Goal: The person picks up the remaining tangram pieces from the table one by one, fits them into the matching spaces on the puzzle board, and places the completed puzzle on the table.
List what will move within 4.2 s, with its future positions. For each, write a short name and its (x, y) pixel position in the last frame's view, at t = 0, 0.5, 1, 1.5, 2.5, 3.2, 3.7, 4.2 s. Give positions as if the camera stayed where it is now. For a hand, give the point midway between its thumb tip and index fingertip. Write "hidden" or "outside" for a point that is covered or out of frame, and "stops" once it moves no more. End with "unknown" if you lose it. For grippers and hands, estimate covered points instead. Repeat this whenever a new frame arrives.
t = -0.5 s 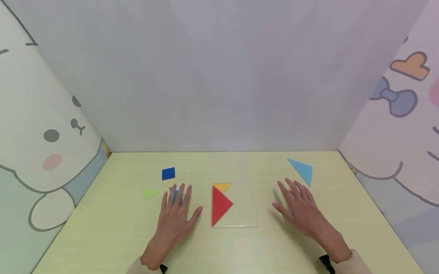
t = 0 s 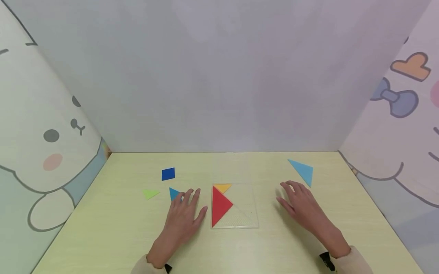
left hand: (201, 203) (207, 209) (210, 213) (213, 218) stops
right hand: (282, 195) (284, 194) (286, 192) (290, 188) (297, 179) (304, 174) (310, 172) (311, 171)

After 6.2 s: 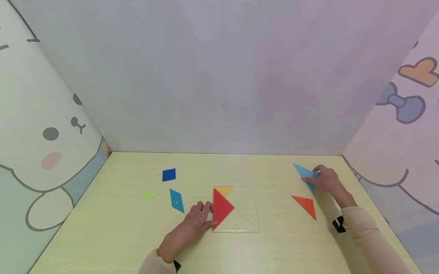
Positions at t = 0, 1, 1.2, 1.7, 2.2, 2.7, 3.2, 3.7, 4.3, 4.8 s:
large light blue triangle: (308, 175) (308, 177) (308, 177) (307, 178) (304, 179) (298, 180) (292, 183) (286, 187) (278, 193) (271, 197)
right hand: (314, 178) (316, 174) (316, 173) (315, 173) (311, 174) (304, 174) (297, 177) (289, 180) (281, 186) (273, 189)

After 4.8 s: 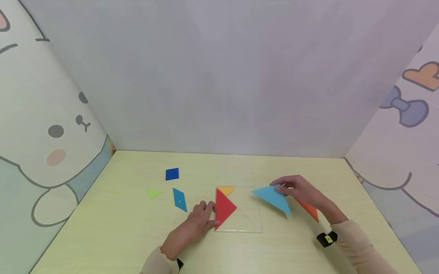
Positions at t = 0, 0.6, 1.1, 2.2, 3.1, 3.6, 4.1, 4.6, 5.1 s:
large light blue triangle: (274, 197) (264, 201) (257, 207) (246, 219) (239, 222) stops
right hand: (276, 190) (266, 194) (258, 200) (244, 212) (236, 215) (235, 216) (234, 219) stops

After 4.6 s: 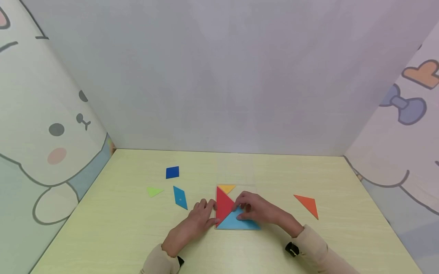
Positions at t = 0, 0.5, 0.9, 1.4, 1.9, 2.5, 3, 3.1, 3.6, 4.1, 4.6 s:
blue parallelogram: (180, 198) (180, 198) (180, 198) (180, 198) (180, 198) (180, 198) (180, 198) (180, 198) (180, 198) (180, 198) (192, 194)
left hand: (218, 220) (218, 220) (218, 221) (217, 218) (212, 211) (202, 206) (194, 200) (192, 199) (185, 198) (183, 197) (182, 198)
right hand: (236, 218) (235, 219) (237, 222) (241, 225) (247, 230) (254, 234) (257, 231) stops

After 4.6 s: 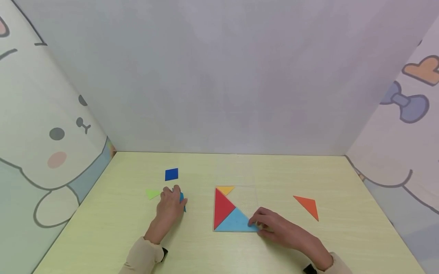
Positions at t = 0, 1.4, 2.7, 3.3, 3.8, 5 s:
blue parallelogram: (182, 197) (181, 193) (183, 190) (185, 193) (193, 194) (217, 194)
left hand: (180, 200) (175, 198) (179, 198) (180, 194) (188, 193) (211, 195)

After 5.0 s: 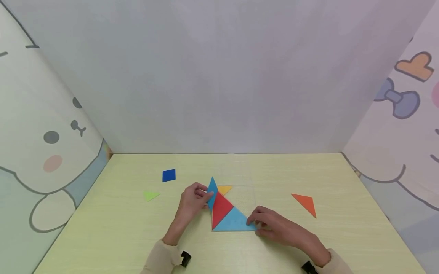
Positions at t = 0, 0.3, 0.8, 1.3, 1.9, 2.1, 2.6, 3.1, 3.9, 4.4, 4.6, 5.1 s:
blue parallelogram: (213, 193) (217, 194) (225, 194) (235, 196) (242, 199) (244, 199) (247, 202) (249, 203) (251, 206) (252, 209) stops
left hand: (209, 195) (215, 195) (224, 196) (233, 197) (241, 198) (244, 199) (247, 196) (249, 197) (249, 200) (251, 205) stops
right hand: (253, 233) (253, 233) (252, 232) (254, 232) (256, 235) (257, 236) (264, 232) stops

